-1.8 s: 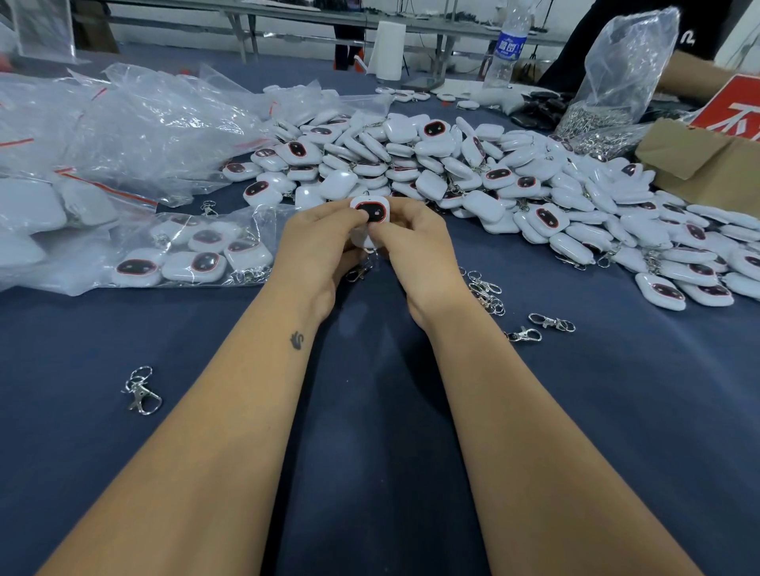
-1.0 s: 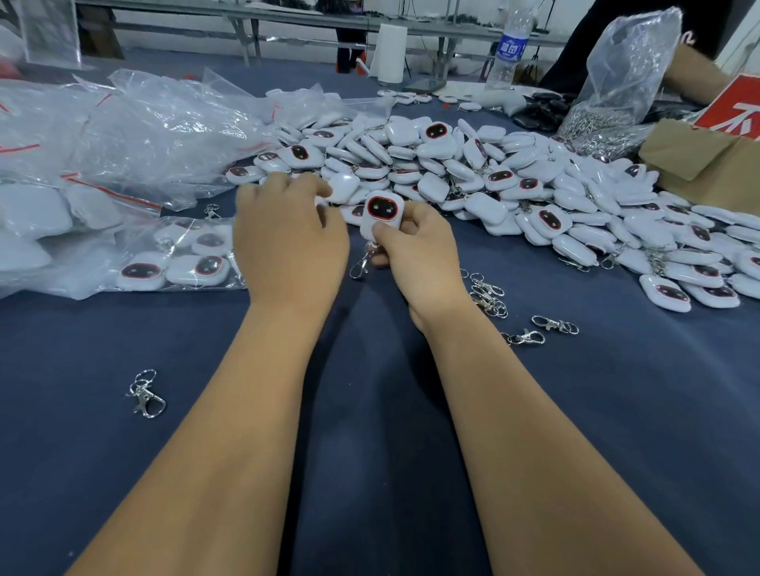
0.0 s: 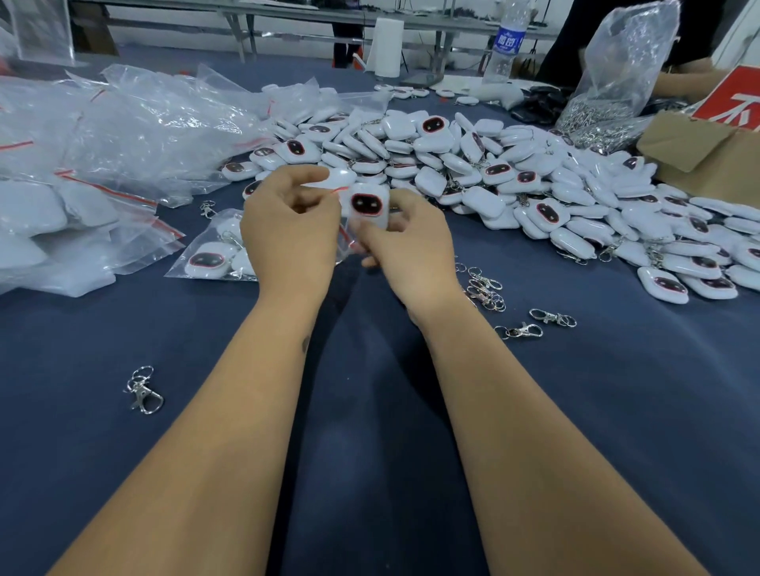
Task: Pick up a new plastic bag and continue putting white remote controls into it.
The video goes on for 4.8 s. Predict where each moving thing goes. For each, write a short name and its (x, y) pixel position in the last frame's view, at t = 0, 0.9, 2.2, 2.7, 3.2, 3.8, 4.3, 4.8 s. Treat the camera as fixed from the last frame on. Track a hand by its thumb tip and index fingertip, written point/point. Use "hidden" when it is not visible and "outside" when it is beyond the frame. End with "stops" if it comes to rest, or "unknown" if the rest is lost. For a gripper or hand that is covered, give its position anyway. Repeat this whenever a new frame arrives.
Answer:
clear zip bag with red seal: (242, 240) (252, 241) (205, 239) stops
white keychain remote control: hidden hidden hidden hidden (437, 201) (373, 214) (392, 221) (391, 233)
left hand: (324, 202)/(330, 170) (349, 194)/(361, 177) (384, 233)/(403, 241) (376, 221)/(396, 226) (379, 221)/(406, 230) (370, 224)/(342, 194) (381, 231)/(395, 209) (381, 236)/(388, 221)
right hand: (358, 220)/(363, 205) (358, 244)/(337, 246) (523, 195)/(568, 170) (455, 237)/(468, 187) (431, 200)/(431, 178) (417, 237)/(418, 206) (399, 223)/(390, 210) (398, 238)/(389, 221)

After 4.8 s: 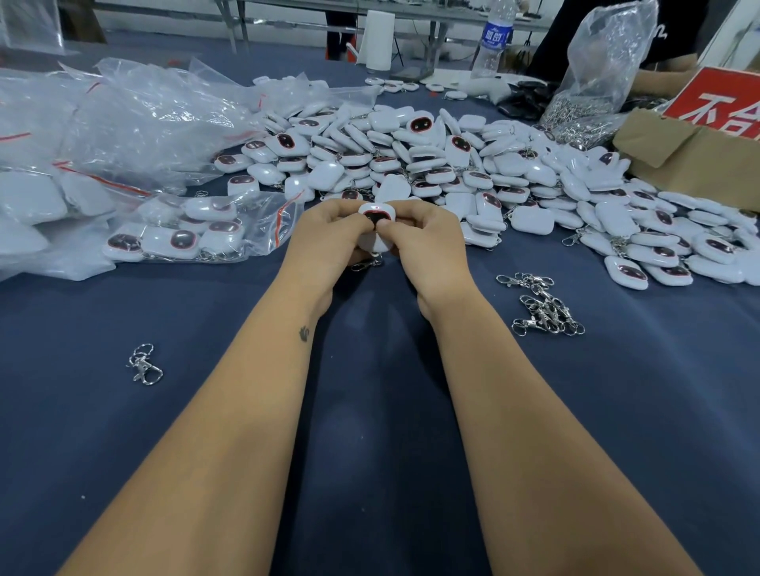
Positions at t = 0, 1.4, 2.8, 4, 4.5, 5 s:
clear zip bag with red seal: (199, 228) (199, 228) (211, 234) (246, 240) (258, 244) (237, 244)
white keychain remote control: (375, 223) (371, 214) (397, 203) hidden hidden hidden
white keychain remote control: hidden hidden hidden (415, 209) (415, 209) (412, 228)
left hand: (365, 226)/(373, 212) (366, 216)/(368, 201) (297, 246)/(301, 232) (327, 191)/(330, 167) (341, 213)/(339, 235) (345, 250)/(363, 231)
right hand: (381, 228)/(373, 212) (374, 234)/(365, 216) (392, 223)/(394, 202) (344, 227)/(349, 249) (373, 248)/(366, 262) (408, 240)/(409, 215)

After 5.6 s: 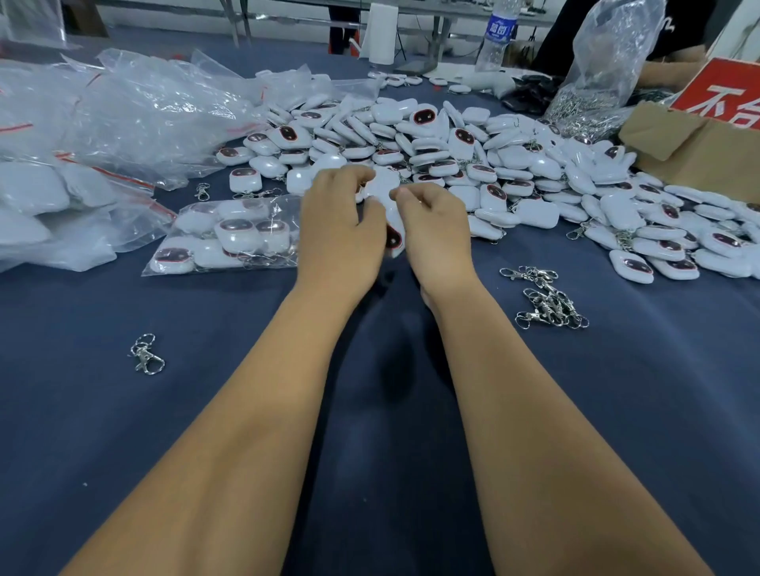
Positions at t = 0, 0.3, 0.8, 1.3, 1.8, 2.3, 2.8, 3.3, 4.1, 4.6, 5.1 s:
white keychain remote control: (392, 232) (388, 213) (378, 188) (373, 209) (374, 208) (374, 208) (374, 207) (377, 205) (397, 198) (416, 179) (357, 201)
left hand: (365, 198)/(370, 170) (385, 210)/(392, 213) (358, 197)/(358, 191) (358, 190)/(359, 175) (369, 201)/(385, 194) (366, 204)/(381, 197) (364, 201)/(377, 188) (373, 200)/(388, 187) (323, 200)/(328, 181) (340, 200)/(357, 212) (337, 176)/(355, 169)
right hand: (403, 194)/(389, 193) (396, 192)/(403, 190) (390, 204)/(388, 190) (376, 204)/(364, 198) (376, 201)/(367, 196) (377, 202)/(367, 199) (376, 202)/(366, 199) (368, 222)/(365, 197) (389, 214)/(392, 196) (394, 185)/(401, 171) (345, 213)/(364, 210)

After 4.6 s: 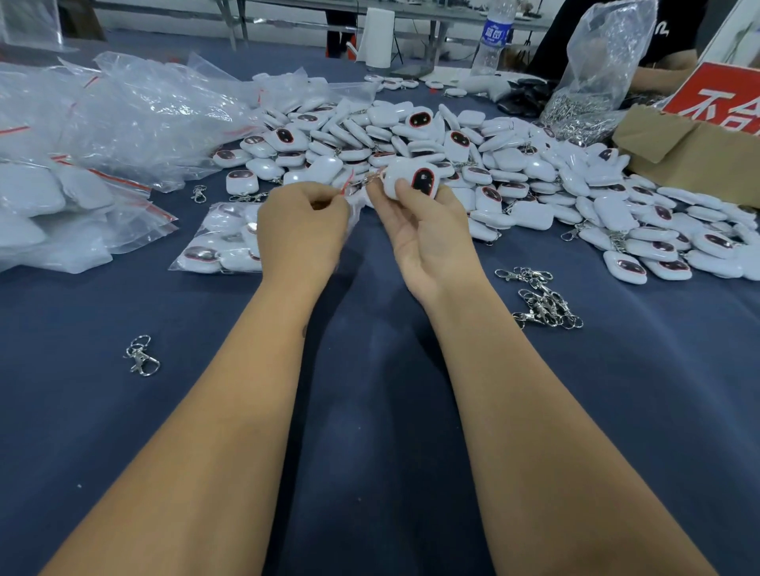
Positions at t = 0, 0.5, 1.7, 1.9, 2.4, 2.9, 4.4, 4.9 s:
clear zip bag with red seal: (247, 234) (243, 233) (234, 233) (208, 235) (216, 233) stops
white keychain remote control: (411, 181) (352, 202) hidden hidden hidden hidden hidden hidden
white keychain remote control: hidden hidden (393, 206) (393, 206) (389, 219) (377, 215) (374, 207) (372, 206)
left hand: (336, 202)/(352, 214) (332, 178)/(350, 171) (303, 227)/(298, 210) (295, 206)/(290, 190) (351, 217)/(361, 197) (370, 210)/(366, 197) (367, 204)/(378, 189) (368, 204)/(379, 189)
right hand: (390, 187)/(396, 173) (341, 215)/(360, 212) (385, 228)/(389, 180) (363, 237)/(366, 208) (406, 220)/(413, 196) (373, 224)/(384, 197) (375, 211)/(366, 200) (365, 225)/(366, 200)

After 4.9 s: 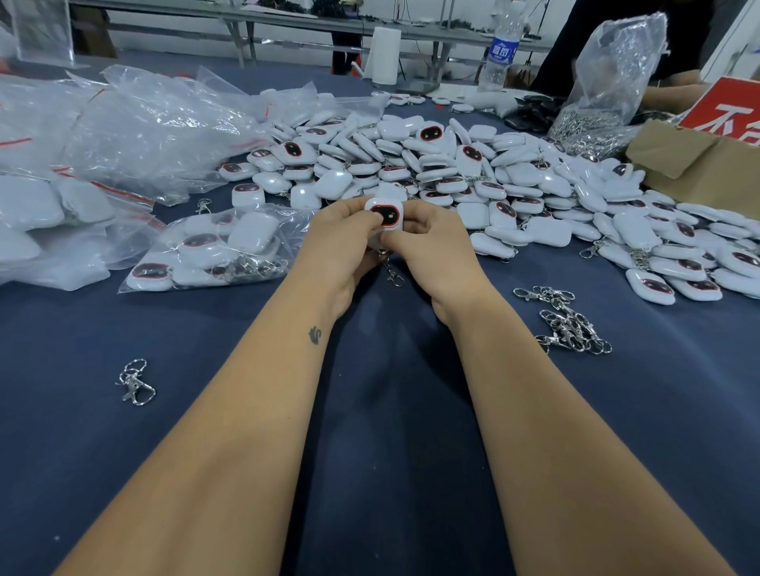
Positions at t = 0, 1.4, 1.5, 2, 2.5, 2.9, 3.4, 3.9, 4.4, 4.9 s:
clear zip bag with red seal: (220, 248) (219, 252) (229, 251) (245, 249) (244, 248) (283, 252) (234, 252) stops
white keychain remote control: (384, 221) (418, 202) (421, 196) (364, 201) hidden hidden hidden hidden hidden hidden
white keychain remote control: (492, 245) (492, 245) (492, 245) (492, 245) (492, 245) (492, 245) (480, 240) (435, 238) (394, 211) (388, 220)
left hand: (379, 219)/(391, 204) (319, 246)/(318, 237) (322, 231)/(321, 237) (338, 187)/(346, 163) (328, 171)/(332, 149) (386, 191)/(396, 196) (355, 241)/(344, 238) (381, 238)/(406, 219) (379, 224)/(393, 200) (386, 217)/(399, 213)
right hand: (377, 241)/(377, 215) (406, 210)/(417, 200) (406, 202)/(416, 195) (356, 217)/(364, 219) (331, 229)/(343, 272) (392, 221)/(381, 225) (432, 239)/(435, 224) (432, 245)/(430, 220) (390, 223)/(396, 198) (387, 219)/(383, 215)

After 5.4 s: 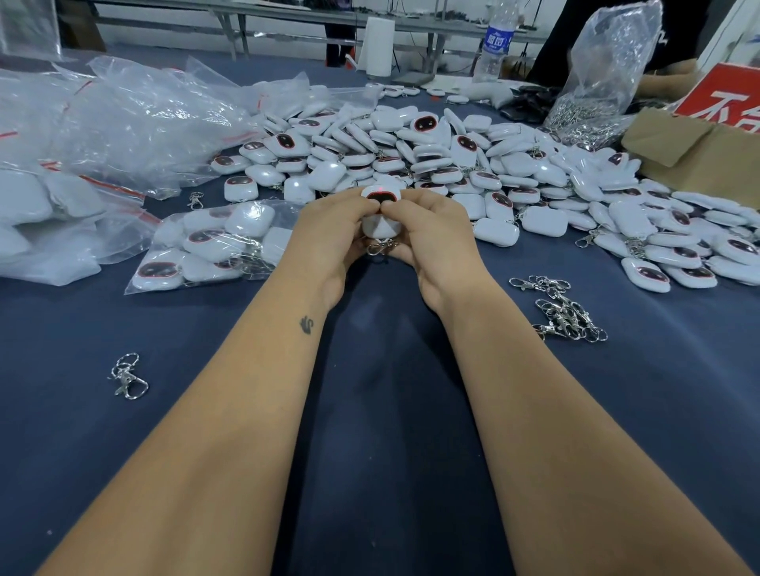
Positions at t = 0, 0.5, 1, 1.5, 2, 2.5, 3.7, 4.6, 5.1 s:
clear zip bag with red seal: (226, 245) (226, 245) (226, 245) (226, 245) (226, 245) (225, 245) (249, 242) (271, 246) (292, 207)
white keychain remote control: (381, 210) (382, 208) (379, 206) (385, 206) (385, 205) (408, 184) (379, 198) hidden hidden
left hand: (377, 211)/(395, 203) (373, 202)/(390, 194) (379, 199)/(388, 190) (387, 199)/(396, 187) (305, 179)/(318, 160) (331, 223)/(335, 230) (342, 180)/(354, 161) (406, 274)/(395, 208) (353, 139)/(388, 186)
right hand: (382, 211)/(378, 205) (382, 209)/(374, 202) (380, 228)/(370, 205) (387, 229)/(374, 200) (386, 222)/(381, 199) (396, 192)/(409, 183) (363, 212)/(374, 243) (418, 231)/(420, 200) (411, 176)/(395, 175)

